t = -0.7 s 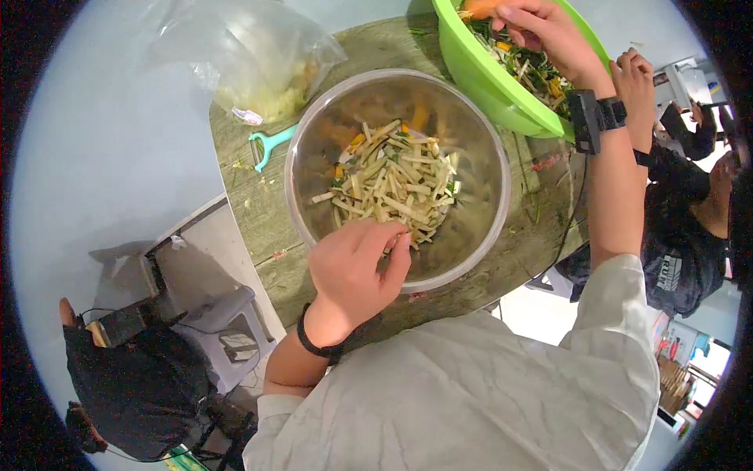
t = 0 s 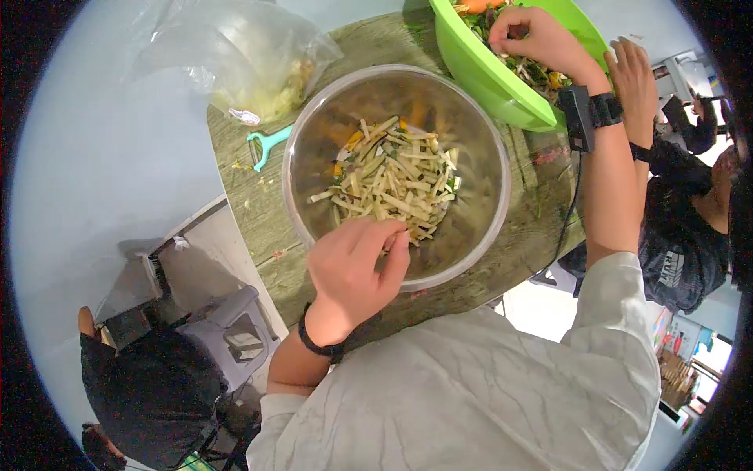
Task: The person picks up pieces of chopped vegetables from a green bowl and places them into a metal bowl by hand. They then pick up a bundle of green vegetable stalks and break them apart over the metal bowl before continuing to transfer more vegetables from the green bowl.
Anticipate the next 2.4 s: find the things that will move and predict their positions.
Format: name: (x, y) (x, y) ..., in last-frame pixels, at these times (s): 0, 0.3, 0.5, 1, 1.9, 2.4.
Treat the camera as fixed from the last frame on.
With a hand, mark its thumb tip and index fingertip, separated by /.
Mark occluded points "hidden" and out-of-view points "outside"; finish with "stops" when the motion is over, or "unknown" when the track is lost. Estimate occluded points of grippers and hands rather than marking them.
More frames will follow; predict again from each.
pale vegetable strip: hidden hidden (499, 44) (497, 27) (421, 74) hidden
right hand: (502, 50)/(497, 42) (497, 43)/(498, 35) (499, 45)/(503, 36) (501, 24)/(504, 19) (516, 44)/(504, 31) (508, 42)/(504, 35)

